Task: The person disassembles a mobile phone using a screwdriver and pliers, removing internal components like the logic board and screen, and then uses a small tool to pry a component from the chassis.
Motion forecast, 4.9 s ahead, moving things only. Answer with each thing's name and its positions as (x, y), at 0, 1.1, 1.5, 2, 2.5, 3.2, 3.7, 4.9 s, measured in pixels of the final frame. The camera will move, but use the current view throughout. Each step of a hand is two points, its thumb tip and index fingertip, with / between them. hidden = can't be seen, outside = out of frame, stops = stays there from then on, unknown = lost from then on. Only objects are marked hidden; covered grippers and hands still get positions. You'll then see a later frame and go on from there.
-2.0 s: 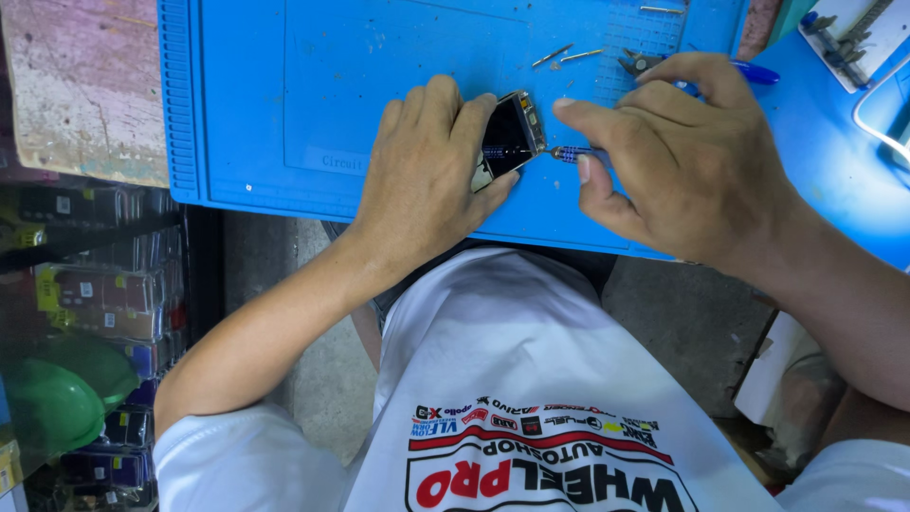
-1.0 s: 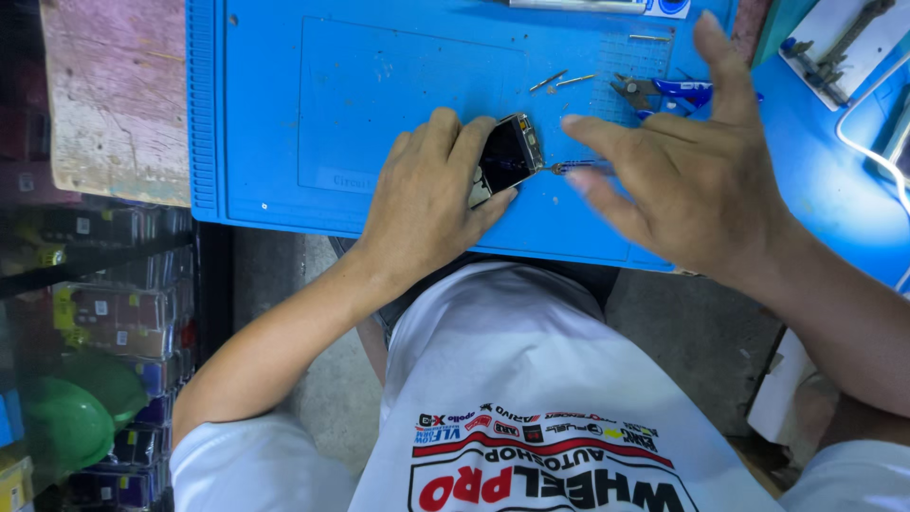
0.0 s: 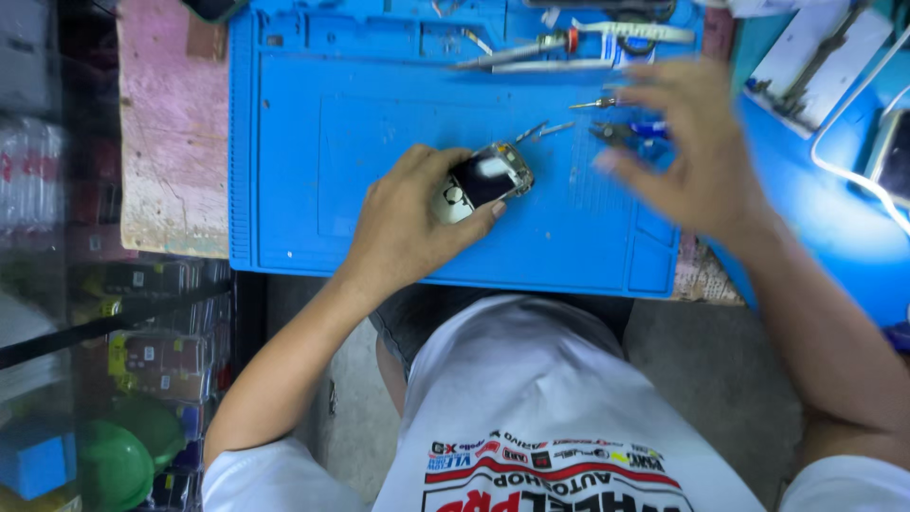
phone screen assembly with silver metal back: (482, 181) (462, 151) (437, 157) (452, 159) (468, 163) (451, 172) (461, 174) (461, 171)
green phone logic board: (491, 183) (487, 146) (475, 162) (475, 165) (495, 155) (522, 169) (540, 164) (532, 169)
blue precision screwdriver: (626, 101) (627, 65) stops
left hand: (497, 208)/(471, 152) (483, 185)/(456, 121) (478, 174)/(453, 141) (447, 184)/(461, 137) (473, 195)/(481, 130) (507, 198)/(461, 122) (515, 199)/(478, 130) (433, 138)/(472, 147)
right hand: (604, 161)/(622, 94) (579, 491)/(527, 457) (609, 342)/(608, 331) (616, 465)/(592, 405) (475, 231)/(509, 121) (497, 231)/(540, 136) (519, 233)/(553, 140) (509, 181)/(523, 146)

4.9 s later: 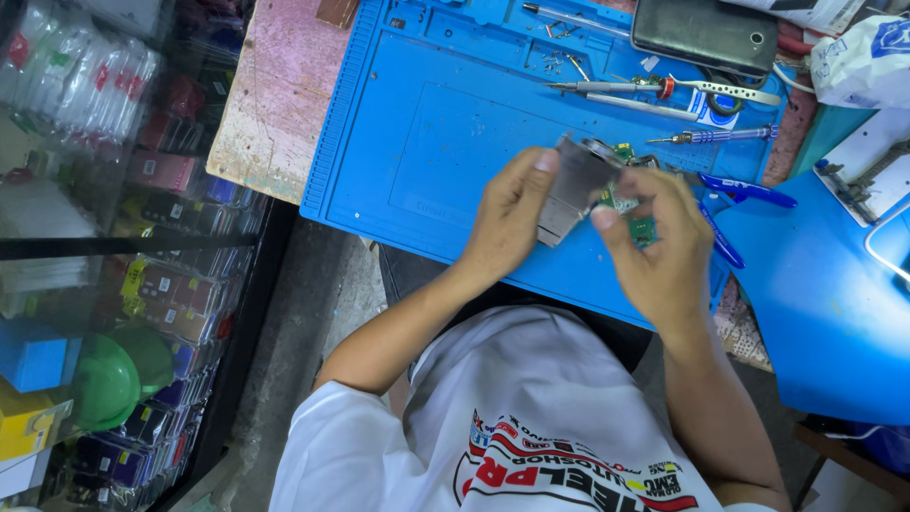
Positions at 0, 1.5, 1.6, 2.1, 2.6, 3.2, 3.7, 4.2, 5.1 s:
phone screen assembly with silver metal back: (573, 189) (494, 130) (481, 147) stops
green phone logic board: (626, 206) (631, 188) (630, 192) (630, 208) (617, 211) (613, 224) (615, 216) (607, 222) (567, 188)
small dark phone speaker housing: hidden (660, 176) (662, 181) (712, 159) (710, 168) stops
left hand: (547, 154)/(569, 172) (499, 125)/(486, 78) (570, 170)/(550, 105) (624, 210)/(611, 167) (615, 220)/(633, 170) (642, 227)/(636, 150) (629, 225)/(638, 169) (619, 235)/(631, 184) (560, 176)/(561, 126)
right hand: (601, 211)/(622, 184) (623, 217)/(676, 168) (642, 204)/(682, 161) (714, 176)/(736, 151) (632, 209)/(656, 183) (662, 212)/(661, 194) (646, 204)/(664, 194) (634, 224)/(652, 216) (667, 60)/(690, 43)

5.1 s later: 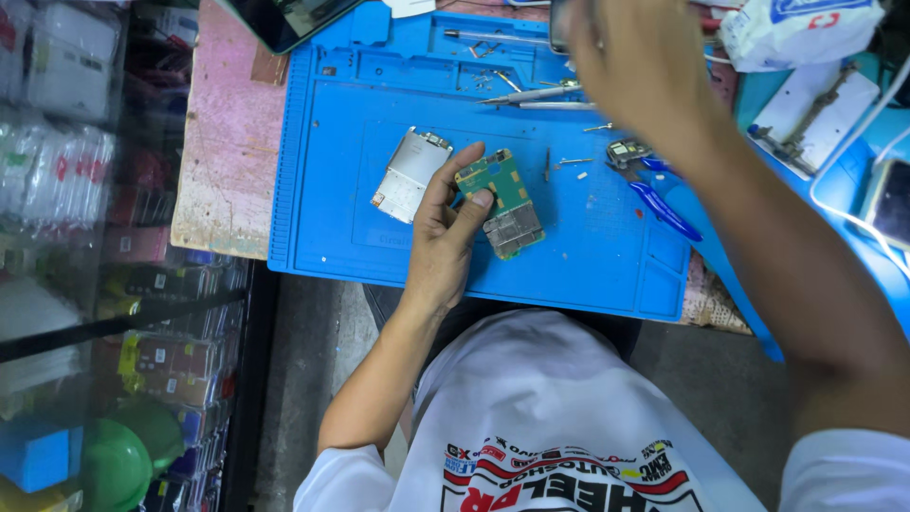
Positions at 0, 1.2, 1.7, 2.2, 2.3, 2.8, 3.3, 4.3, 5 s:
green phone logic board: (499, 203) (499, 226) (474, 228) (505, 222) (509, 226) (510, 249) (516, 243) (499, 219) (516, 221)
blue-handled cutting pliers: (654, 186) (654, 186) (670, 183) (670, 193) (601, 207) (587, 234) (595, 240) (626, 217) (569, 221)
left hand: (488, 195)/(480, 148) (465, 199)/(511, 168) (443, 211)/(478, 180) (474, 201)/(525, 177) (476, 203)/(525, 181) (482, 231)/(521, 206) (489, 224)/(529, 197) (461, 199)/(510, 182) (480, 223)/(511, 176)
right hand: (553, 71)/(571, 52) (565, 230)/(571, 214) (643, 226)/(669, 207) (661, 219)/(677, 210) (600, 238)/(620, 226) (560, 269)/(579, 262) (566, 265)/(590, 264) (642, 225)/(633, 239) (537, 244)/(565, 239)

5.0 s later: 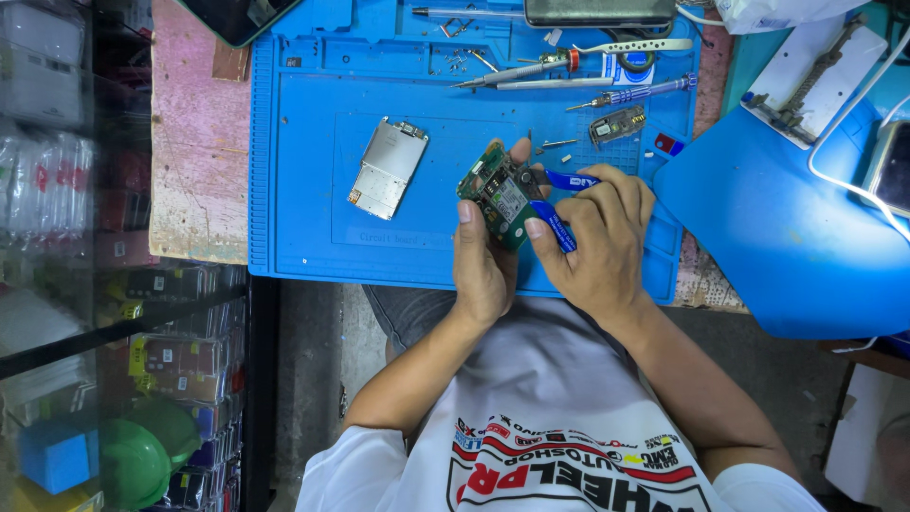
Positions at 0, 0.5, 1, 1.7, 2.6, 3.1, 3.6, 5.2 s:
green phone logic board: (502, 196) (502, 196) (495, 188) (519, 198) (505, 165) (434, 212) hidden hidden
blue-handled cutting pliers: (556, 199) (553, 210) (646, 184) (579, 201) (620, 192) (620, 180) (636, 188) (558, 153)
small dark phone speaker housing: (617, 125) (617, 125) (617, 125) (617, 125) (617, 125) (617, 125) (617, 125) (509, 230)
left hand: (461, 202)/(496, 145) (460, 189)/(511, 151) (453, 178)/(508, 138) (479, 182)/(534, 165) (473, 171)/(465, 153) (398, 186)/(397, 166) outside (499, 252)/(477, 193)
right hand: (526, 221)/(557, 214) (542, 220)/(565, 219) (618, 210)/(644, 202) (557, 226)/(589, 218) (595, 218)/(626, 213) (596, 226)/(617, 201) (602, 230)/(617, 201) (651, 52)/(645, 47)

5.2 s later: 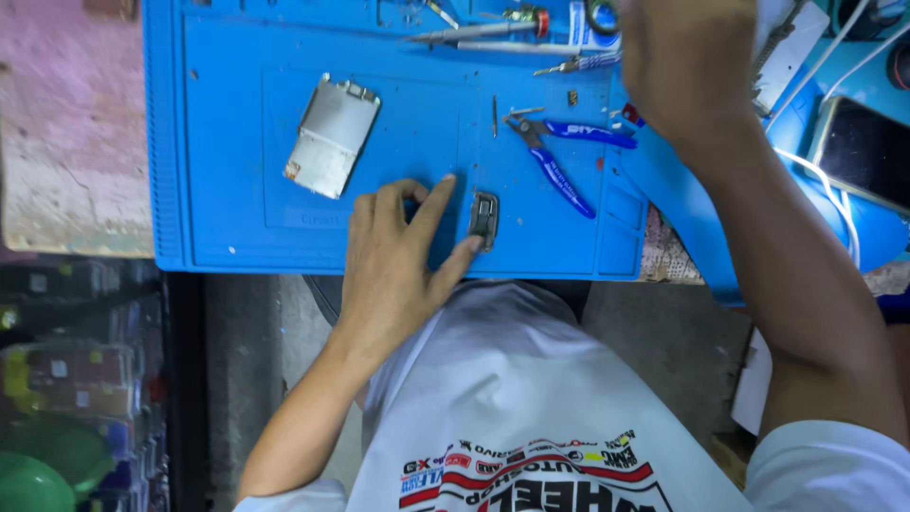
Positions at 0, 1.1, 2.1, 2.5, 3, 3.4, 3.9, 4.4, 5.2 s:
small dark phone speaker housing: (483, 220) (490, 204) (491, 188) (493, 197) (501, 197) (501, 199) (496, 201) (497, 189) (497, 189)
curved silver tweezers with perforated handle: hidden (543, 211) (548, 179) (536, 190) (537, 198) (542, 204) (555, 210) (555, 189) (545, 187)
left hand: (473, 246)/(448, 179) (494, 226)/(479, 189) (498, 204)/(484, 174) (498, 215)/(484, 184) (495, 214)/(501, 179) (496, 224)/(495, 184) (497, 216)/(484, 197) (501, 207)/(490, 181) (501, 206)/(486, 182)
right hand: (645, 18)/(639, 10) (549, 227)/(538, 214) (549, 193)/(555, 190) (536, 206)/(543, 194) (556, 213)/(568, 194) (545, 222)/(557, 206) (561, 204)/(539, 195) (553, 200)/(559, 195) (552, 190)/(569, 193)

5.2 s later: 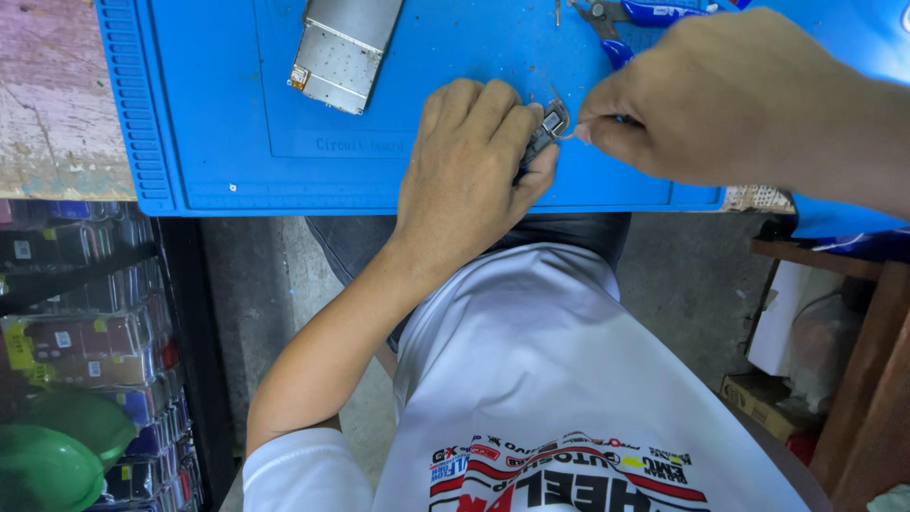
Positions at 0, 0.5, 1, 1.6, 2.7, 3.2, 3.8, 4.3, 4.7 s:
phone screen assembly with silver metal back: (346, 43) (346, 43) (346, 43) (346, 43) (346, 43) (346, 43) (356, 56) (521, 135) (526, 138)
small dark phone speaker housing: (546, 128) (546, 125) (546, 127) (566, 126) hidden hidden (560, 155) hidden hidden
curved silver tweezers with perforated handle: (594, 125) (570, 132) (601, 128) (602, 149) hidden hidden hidden (666, 72) (679, 71)
left hand: (549, 149)/(533, 120) (552, 148)/(536, 114) (553, 151)/(539, 112) (562, 141)/(543, 127) outside outside outside (529, 188)/(526, 56) (550, 195)/(560, 84)
right hand: (611, 129)/(629, 132) (588, 147)/(620, 147) (605, 146)/(623, 139) (603, 163)/(607, 155) (642, 193)/(651, 172) (648, 200)/(660, 163) (667, 155)/(670, 135) (697, 90)/(713, 46) (685, 93)/(707, 51)

